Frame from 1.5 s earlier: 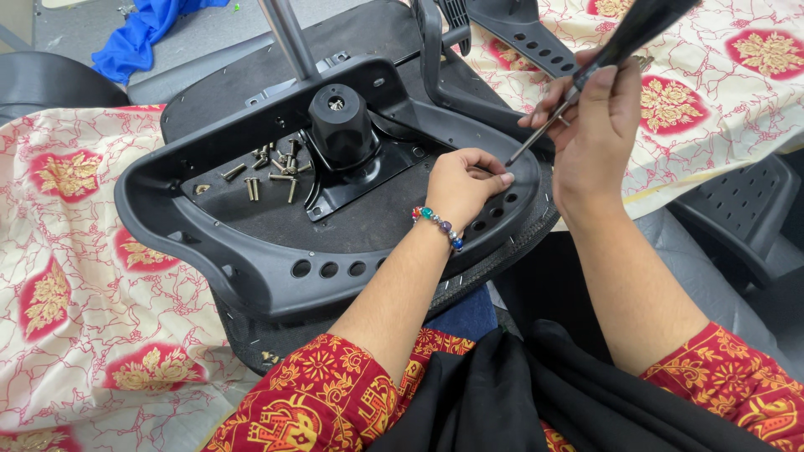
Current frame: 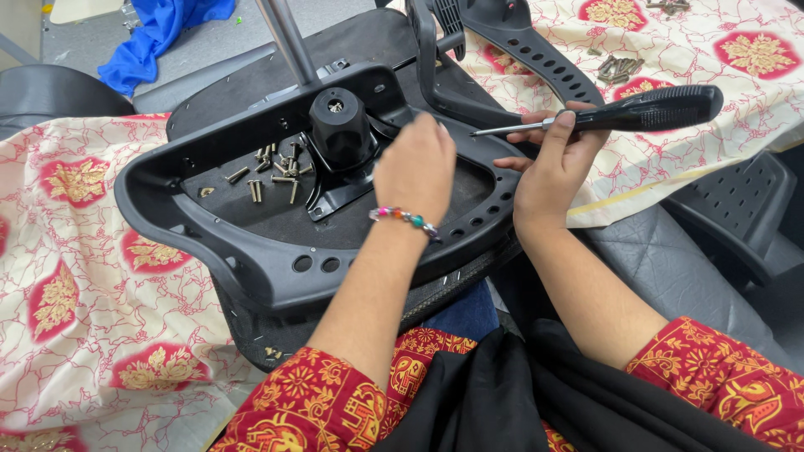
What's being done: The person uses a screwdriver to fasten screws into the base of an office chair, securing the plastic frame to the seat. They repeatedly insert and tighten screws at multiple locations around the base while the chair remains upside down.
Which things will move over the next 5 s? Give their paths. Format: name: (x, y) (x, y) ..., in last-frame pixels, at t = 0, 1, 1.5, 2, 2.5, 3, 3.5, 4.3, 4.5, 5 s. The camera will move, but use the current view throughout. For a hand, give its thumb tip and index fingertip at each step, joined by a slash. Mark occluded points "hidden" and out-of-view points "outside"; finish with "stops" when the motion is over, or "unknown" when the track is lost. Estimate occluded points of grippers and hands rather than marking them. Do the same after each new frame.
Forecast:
black-handled screwdriver: (605, 117) (593, 117) (589, 113) (588, 100) (591, 104) (575, 125) (598, 83) (551, 102) (551, 105) (480, 125)
black plastic armrest frame with holes: (324, 276) (324, 276) (360, 271) (389, 259) (396, 258) (401, 250) (430, 228) (440, 207) (443, 212) (419, 239)
left hand: (444, 125)/(431, 140) (315, 89)/(308, 91) (407, 215)/(401, 215) (438, 223)/(444, 222) (422, 228)/(418, 239) (428, 217)/(430, 221) (450, 192)/(451, 199) (452, 169)/(454, 173) (450, 176)/(450, 181) (392, 249)/(394, 236)
right hand: (568, 112)/(570, 106) (556, 117)/(558, 111) (554, 114)/(556, 108) (549, 108)/(552, 101) (559, 105)/(561, 97) (531, 130)/(535, 119) (564, 87)/(565, 71) (517, 117)/(514, 105) (528, 113)/(524, 99) (471, 133)/(473, 123)

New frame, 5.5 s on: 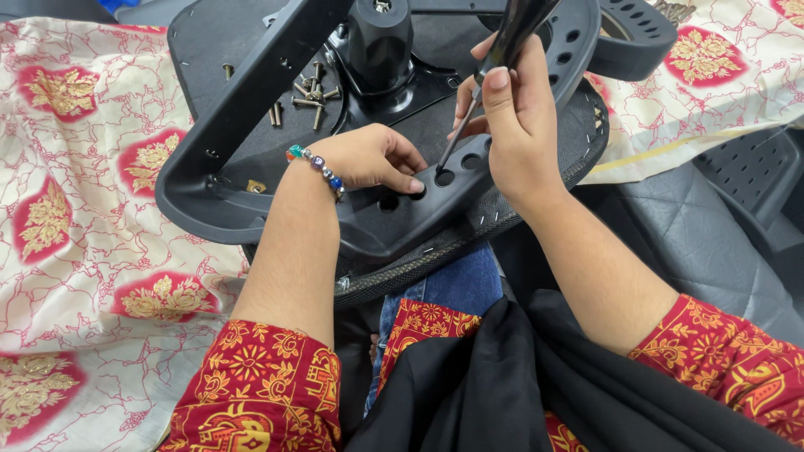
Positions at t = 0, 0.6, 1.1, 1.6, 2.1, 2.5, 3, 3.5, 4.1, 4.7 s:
black-handled screwdriver: (502, 53) (511, 53) (437, 69) (433, 75) (437, 72) (423, 80) (380, 104) (408, 72) (438, 69) (316, 206)
black plastic armrest frame with holes: (459, 180) (460, 182) (430, 204) (420, 213) (420, 215) (418, 215) (425, 214) (421, 219) (423, 217) (463, 184)
left hand: (419, 192)/(423, 176) (388, 188)/(405, 179) (376, 191)/(390, 184) (376, 191)/(389, 187) (375, 193)/(387, 188) (375, 192)/(386, 187) (375, 194)/(372, 186) (382, 194)/(380, 190) (382, 195)/(391, 190) (376, 197)/(376, 199)
right hand: (499, 69)/(485, 61) (502, 67)/(488, 52) (413, 105)/(411, 84) (407, 120)/(408, 96) (412, 119)/(412, 96) (401, 132)/(402, 105) (393, 150)/(354, 140) (428, 92)/(379, 115) (433, 92)/(400, 99) (368, 186)/(335, 198)

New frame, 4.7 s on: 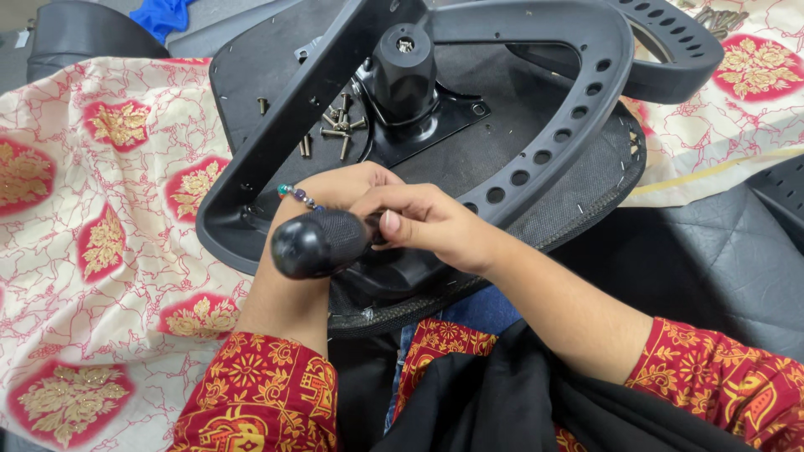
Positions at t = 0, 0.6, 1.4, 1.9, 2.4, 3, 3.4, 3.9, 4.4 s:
black-handled screwdriver: (337, 239) (459, 107) (471, 134) (385, 128) (482, 109) (473, 111) (468, 112) (438, 144) (405, 122)
black plastic armrest frame with holes: (484, 207) (503, 202) (504, 196) (500, 192) (521, 175) (523, 175) (522, 176) (516, 185) (522, 178)
left hand: (398, 221)/(398, 222) (412, 223)/(415, 218) (400, 218)/(399, 217) (396, 222)/(399, 213) (391, 227)/(408, 213) (393, 226)/(405, 211) (394, 224)/(406, 211) (393, 225)/(403, 214) (393, 228)/(399, 215)
right hand: (385, 220)/(355, 229) (438, 160)/(424, 140) (440, 178)/(437, 150) (398, 174)/(378, 160) (448, 141)/(445, 119) (443, 146)/(440, 127) (437, 150)/(434, 131) (419, 185)/(414, 161) (411, 174)/(385, 163)

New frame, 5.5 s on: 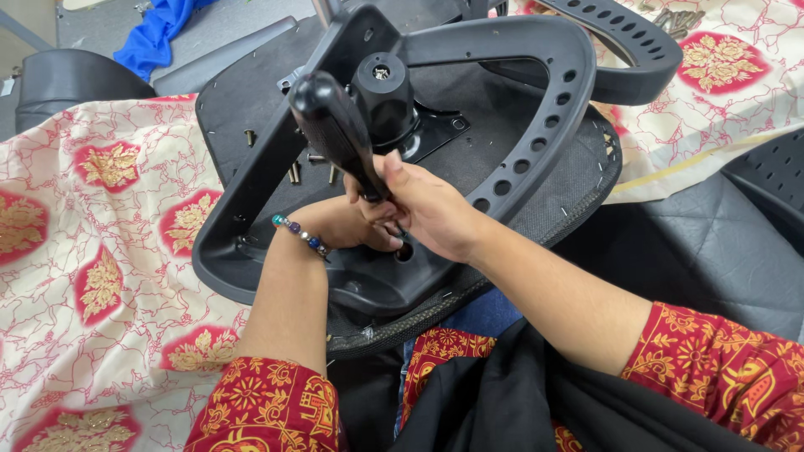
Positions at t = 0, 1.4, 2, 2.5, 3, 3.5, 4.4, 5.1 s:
black-handled screwdriver: (350, 151) (339, 157) (356, 148) (348, 150) (353, 151) (349, 150) (356, 167) (378, 125)
left hand: (396, 250)/(402, 233) (394, 249)/(386, 237) (398, 253)/(404, 234) (395, 252)/(401, 235) (397, 247)/(402, 235) (396, 248)/(400, 239) (394, 243)/(395, 229) (396, 243)/(403, 233)
right hand: (390, 152)/(353, 197) (377, 179)/(344, 204) (388, 159)/(336, 182) (383, 153)/(341, 191) (387, 159)/(350, 189) (388, 162)/(351, 188) (387, 154)/(362, 203) (402, 131)/(357, 166)

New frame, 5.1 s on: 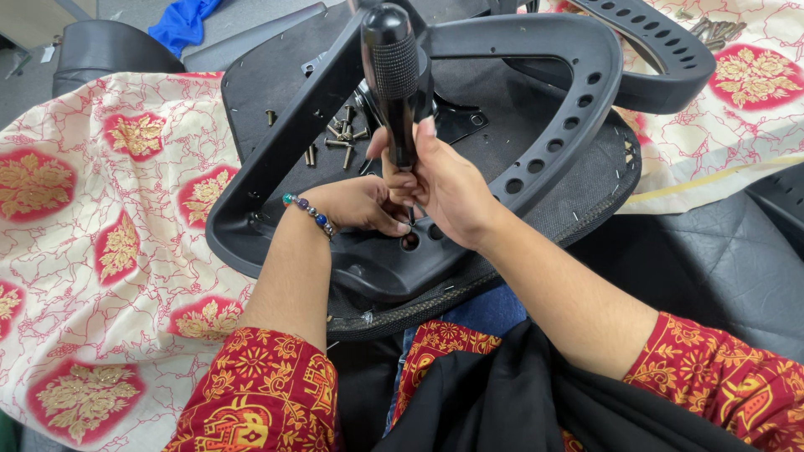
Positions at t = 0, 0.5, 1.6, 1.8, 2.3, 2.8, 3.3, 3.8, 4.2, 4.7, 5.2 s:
black-handled screwdriver: (398, 110) (346, 179) (381, 125) (397, 110) (477, 108) (536, 107) (565, 106) (584, 112) (581, 109) (581, 106) (661, 76)
black plastic armrest frame with holes: (515, 200) (509, 204) (507, 198) (510, 196) (453, 237) (453, 233) (458, 233) (456, 236) (456, 237) (456, 237) (470, 227)
left hand: (404, 233)/(412, 224) (405, 232)/(407, 219) (403, 235)/(409, 223) (411, 232)/(403, 222) (412, 230)/(417, 214) (417, 222)/(415, 218) (419, 224)/(417, 213) (386, 85)/(374, 90) (401, 50)/(393, 54) (382, 51)/(379, 41) (302, 144)/(267, 131)
right hand: (421, 118)/(373, 150) (397, 183)/(363, 178) (410, 154)/(374, 168) (395, 175)/(386, 146) (432, 164)/(441, 135) (470, 142)/(481, 121) (494, 126)/(508, 109) (521, 115)/(531, 104) (512, 119)/(525, 106) (514, 113)/(524, 102) (620, 72)/(631, 58)

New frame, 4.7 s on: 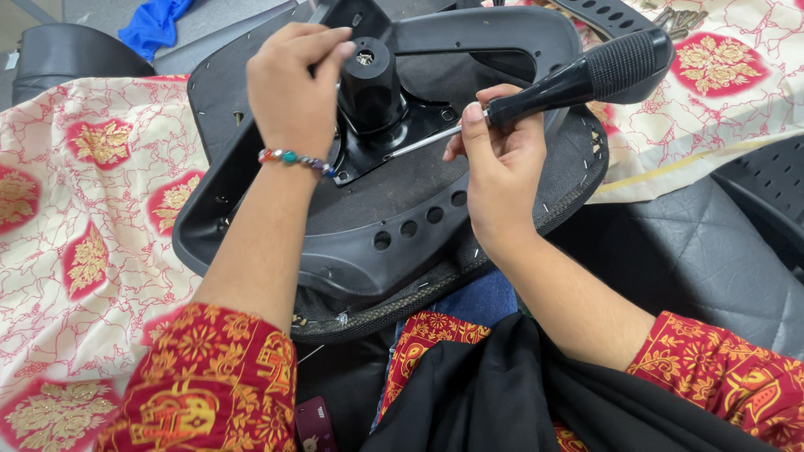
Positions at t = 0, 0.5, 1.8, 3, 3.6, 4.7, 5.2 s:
black-handled screwdriver: (538, 97) (614, 66) (533, 66) (438, 72) (432, 85) (381, 101) (370, 117)
black plastic armrest frame with holes: (423, 230) (441, 221) (468, 164) (442, 184) (438, 196) (498, 160) (502, 163)
left hand: (344, 47)/(341, 38) (273, 144)/(238, 132) (317, 96)/(296, 111) (385, 196)/(395, 183) (384, 198)/(389, 186) (382, 200)/(389, 192) (382, 199)/(382, 194)
right hand: (473, 105)/(484, 95) (575, 63)/(586, 50) (485, 81)/(493, 80) (403, 114)/(409, 105) (397, 133)/(404, 126) (361, 157)/(366, 138) (368, 176)/(361, 140)

